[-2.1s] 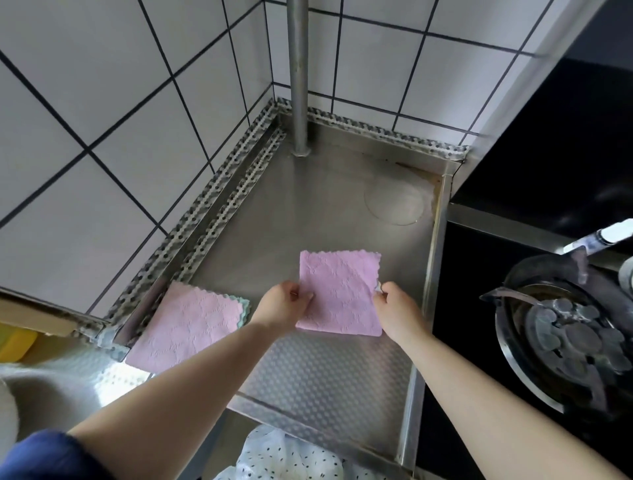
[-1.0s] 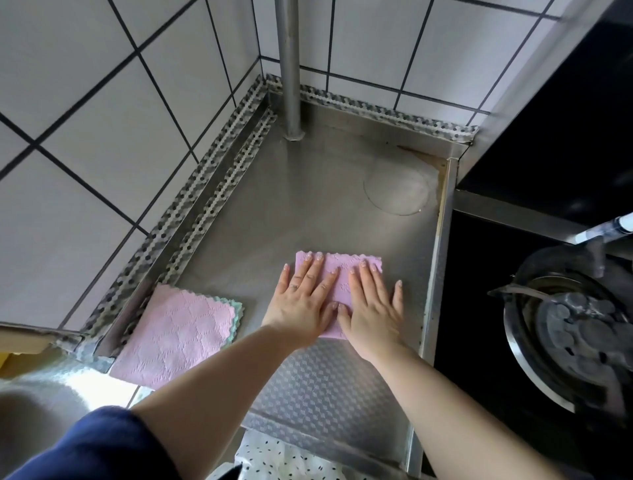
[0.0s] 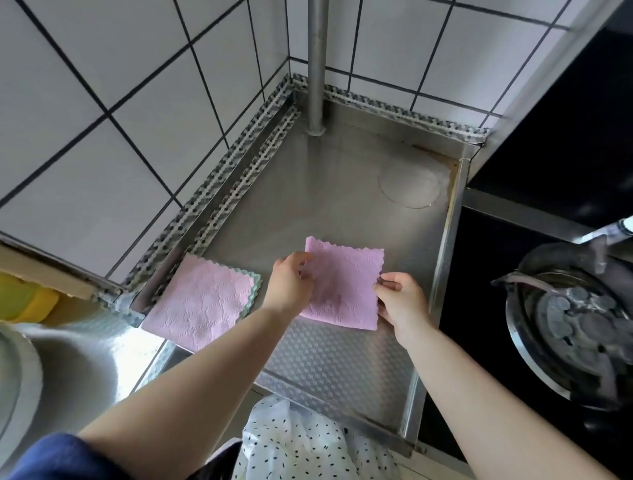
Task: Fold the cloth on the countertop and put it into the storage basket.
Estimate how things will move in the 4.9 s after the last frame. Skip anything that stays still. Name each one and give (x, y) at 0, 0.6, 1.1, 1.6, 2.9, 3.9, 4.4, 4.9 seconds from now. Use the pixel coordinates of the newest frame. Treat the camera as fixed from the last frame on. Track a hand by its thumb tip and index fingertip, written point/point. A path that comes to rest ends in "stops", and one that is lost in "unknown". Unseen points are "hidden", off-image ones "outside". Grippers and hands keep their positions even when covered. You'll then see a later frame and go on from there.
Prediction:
folded purple cloth: (341, 284) (226, 300) (204, 306) (213, 301) (219, 313) outside outside outside
left hand: (300, 274)/(311, 255) (169, 296)/(198, 266) (149, 301)/(176, 275) (199, 316)/(202, 298) (183, 306)/(172, 273) outside outside outside
right hand: (375, 287)/(377, 279) (264, 312)/(257, 289) (235, 318)/(235, 296) (202, 330)/(210, 289) (226, 307)/(242, 306) outside outside outside

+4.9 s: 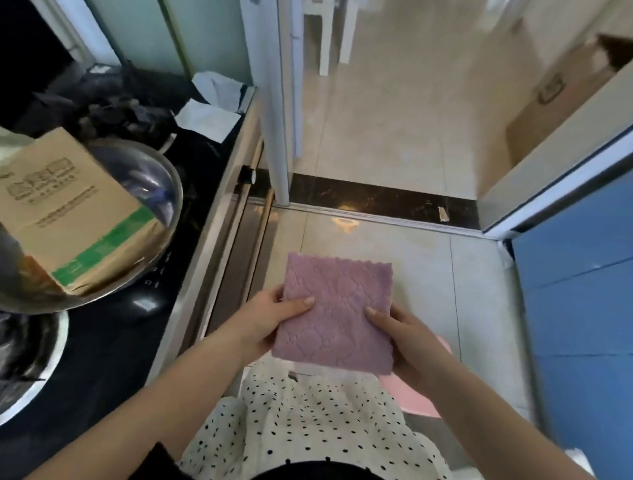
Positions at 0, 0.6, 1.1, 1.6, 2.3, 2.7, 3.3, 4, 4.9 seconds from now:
folded purple cloth: (336, 312) (448, 226) (522, 189) (596, 152) outside outside outside outside outside
left hand: (315, 301)/(314, 291) (443, 207)/(438, 204) (526, 169)/(515, 176) (602, 135)/(599, 147) outside outside outside outside outside
right hand: (362, 311)/(358, 303) (476, 232)/(464, 236) (551, 191)/(530, 207) (614, 159)/(592, 178) outside outside outside outside outside

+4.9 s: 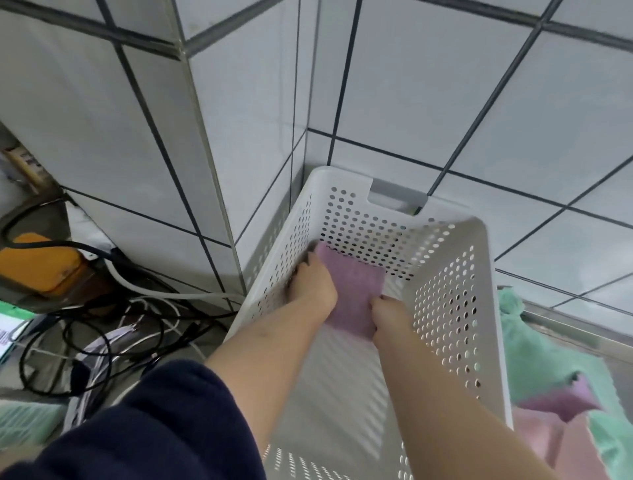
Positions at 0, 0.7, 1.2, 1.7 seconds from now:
folded purple cloth: (348, 288) (340, 289) (338, 290) (339, 303)
left hand: (321, 286)/(308, 254) (352, 301)/(327, 263) (354, 300)/(327, 263) (361, 277)/(358, 291)
right hand: (372, 302)/(369, 304) (369, 304)/(365, 312) (365, 302)/(357, 307) (390, 281)/(387, 271)

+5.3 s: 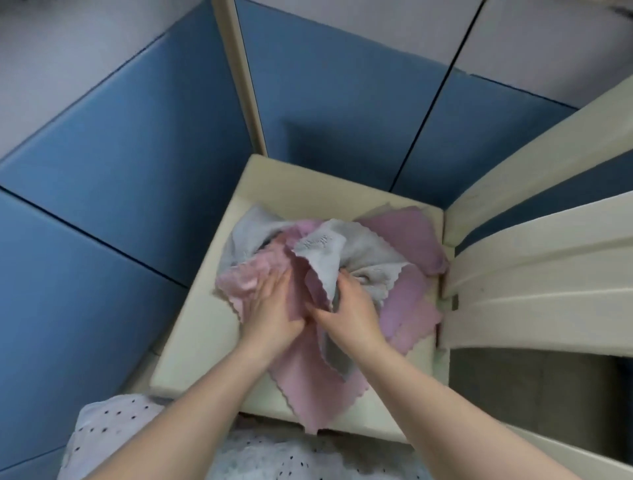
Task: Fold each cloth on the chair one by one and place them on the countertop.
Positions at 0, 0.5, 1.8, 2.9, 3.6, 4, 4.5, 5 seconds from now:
purple cloth with gray back: (354, 269) (358, 229) (299, 181) (289, 375) (299, 341) (298, 351) (301, 341) (294, 345)
left hand: (305, 308)/(290, 259) (308, 265)/(299, 214) (68, 55)/(86, 72) (189, 352)/(185, 328) (210, 302)/(197, 281) (233, 345)/(242, 310) (284, 356)/(269, 319) (244, 363)/(224, 318)
right hand: (308, 305)/(320, 270) (335, 261)/(326, 259) (479, 86)/(460, 102) (374, 342)/(369, 347) (374, 296)/(380, 299) (344, 333)/(348, 312) (299, 357)/(315, 313) (328, 348)/(349, 309)

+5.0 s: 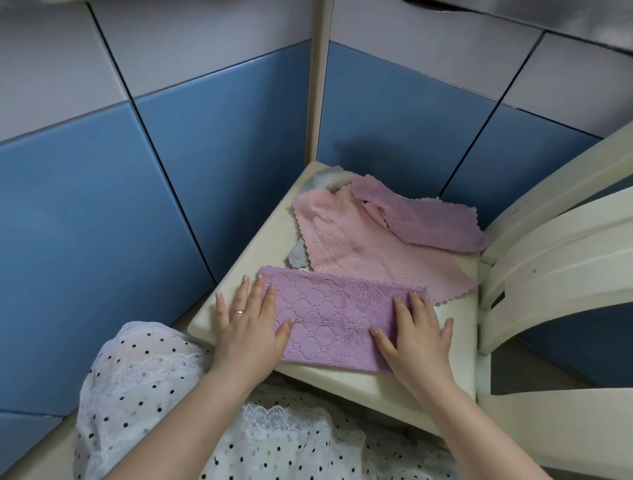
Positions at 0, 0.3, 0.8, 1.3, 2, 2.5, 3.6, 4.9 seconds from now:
purple cloth with gray back: (334, 320) (332, 324) (344, 323) (367, 288) (370, 342) (368, 342) (377, 286) (376, 286)
left hand: (291, 315)/(271, 280) (286, 306)/(283, 281) (278, 300)/(275, 268) (321, 266)/(314, 243) (322, 371)/(355, 332) (319, 380)/(345, 346) (347, 273)/(351, 258) (368, 285)/(357, 249)
right hand: (371, 324)/(392, 294) (331, 291)/(336, 268) (330, 280)/(341, 272) (402, 232)/(388, 231) (405, 359)/(396, 332) (400, 419)/(384, 373) (415, 273)/(409, 280) (386, 287)/(400, 263)

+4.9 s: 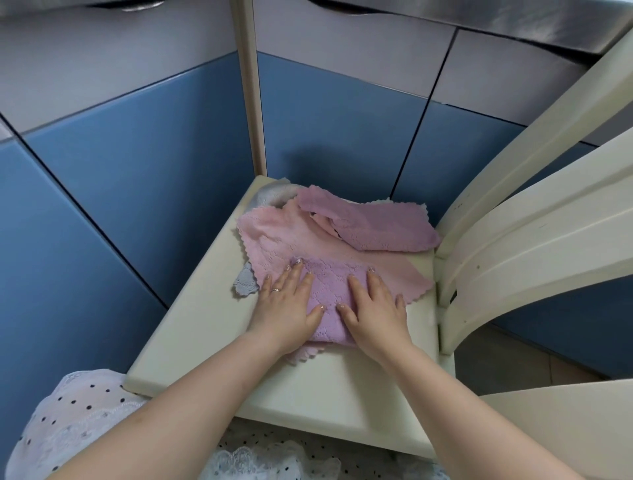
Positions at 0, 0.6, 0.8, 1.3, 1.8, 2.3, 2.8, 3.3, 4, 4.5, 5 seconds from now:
purple cloth with gray back: (334, 300) (334, 300) (333, 290) (219, 164) outside outside outside outside hidden hidden hidden
pink cloth with green back: (302, 242) (302, 242) (302, 242) (302, 242) (302, 242) (302, 242) (302, 242) (302, 242) (325, 269) (348, 226) (362, 189)
left hand: (322, 302)/(308, 265) (299, 291)/(301, 268) (291, 286)/(302, 259) (135, 157)/(133, 110) unknown
right hand: (341, 301)/(354, 273) (366, 297)/(365, 280) (373, 285)/(363, 265) (252, 146)/(250, 90) outside outside outside (259, 152)/(254, 126) (287, 318)/(294, 318) (382, 216)/(379, 217) (476, 86)/(447, 80)

